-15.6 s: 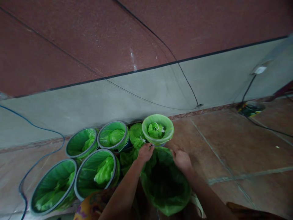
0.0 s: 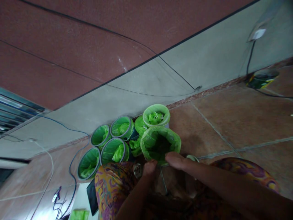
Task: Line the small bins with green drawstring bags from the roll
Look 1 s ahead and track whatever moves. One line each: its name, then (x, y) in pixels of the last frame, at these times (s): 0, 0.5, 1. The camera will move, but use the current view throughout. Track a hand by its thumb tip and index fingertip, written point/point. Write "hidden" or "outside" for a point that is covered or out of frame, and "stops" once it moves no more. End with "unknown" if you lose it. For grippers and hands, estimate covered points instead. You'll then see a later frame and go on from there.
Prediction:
left hand: (155, 166)/(157, 166) (157, 165)/(159, 165) (166, 171)/(167, 157)
right hand: (169, 161)/(169, 163) (172, 156)/(172, 160) (178, 149)/(173, 150)

